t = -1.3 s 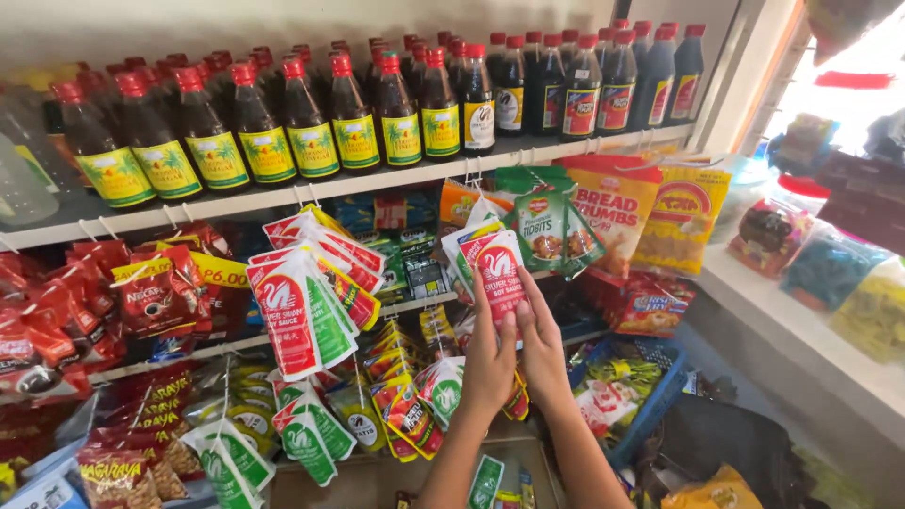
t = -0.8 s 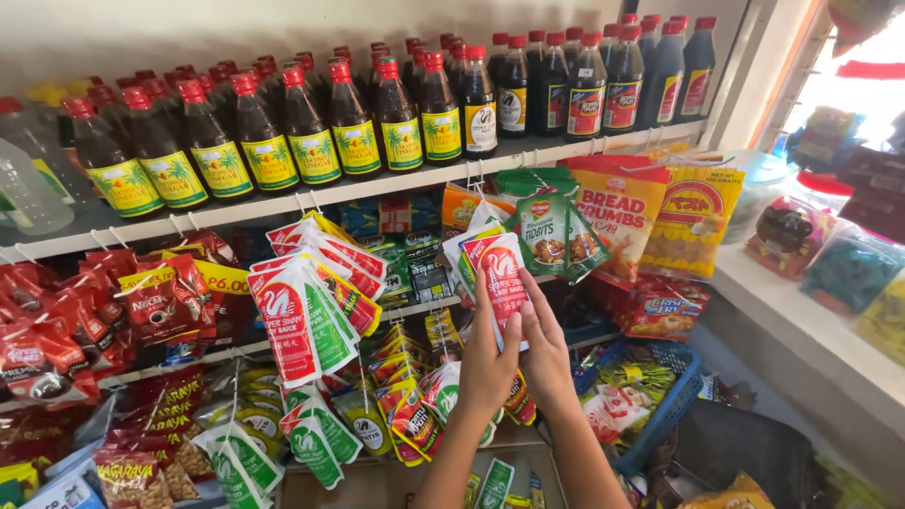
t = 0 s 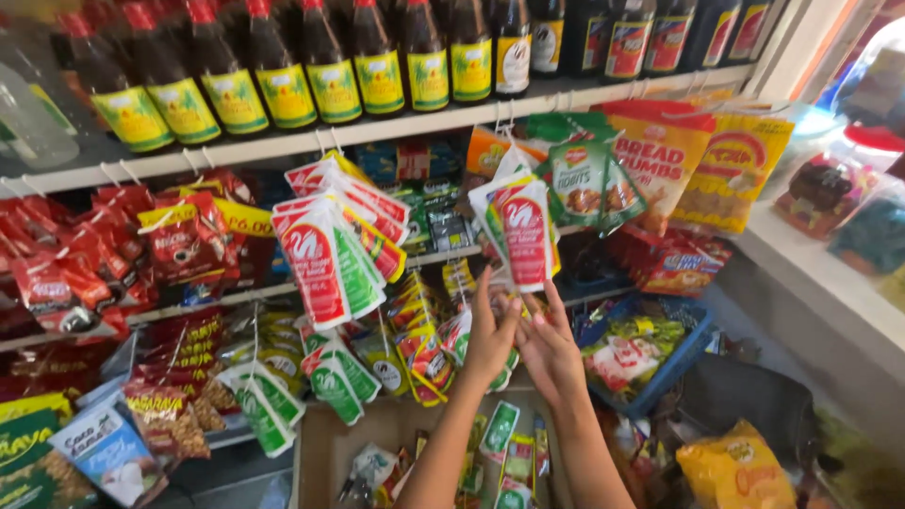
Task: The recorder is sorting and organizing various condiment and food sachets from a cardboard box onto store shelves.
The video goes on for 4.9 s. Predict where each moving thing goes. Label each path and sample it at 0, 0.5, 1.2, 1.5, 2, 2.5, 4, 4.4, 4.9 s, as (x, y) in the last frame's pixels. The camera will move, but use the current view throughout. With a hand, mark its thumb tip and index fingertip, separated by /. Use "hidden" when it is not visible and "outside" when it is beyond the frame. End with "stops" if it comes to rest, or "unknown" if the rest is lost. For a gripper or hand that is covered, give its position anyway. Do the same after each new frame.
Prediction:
yellow Mang Tomas sauce pouch: hidden hidden outside outside outside outside (585, 222) (588, 201) (589, 199)
left hand: (518, 303)/(489, 270) (487, 496)/(485, 474) outside outside outside outside (601, 260)/(549, 201) (616, 232)/(565, 177) (626, 226)/(568, 171)
right hand: (537, 319)/(541, 279) (492, 503)/(482, 477) outside outside outside outside (617, 227)/(615, 202) (624, 201)/(618, 179) (630, 193)/(620, 173)

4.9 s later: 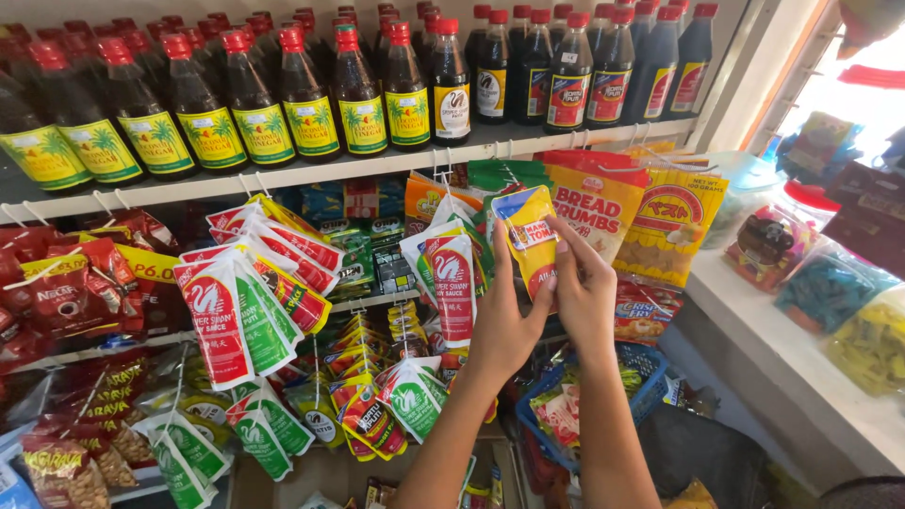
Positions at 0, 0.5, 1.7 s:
yellow Mang Tomas sauce pouch: (532, 242) (532, 244) (565, 280)
left hand: (552, 280)/(494, 219) (551, 275)/(491, 217) outside/(442, 499)
right hand: (562, 243)/(554, 221) (560, 238)/(552, 195) (463, 503)/(477, 472)

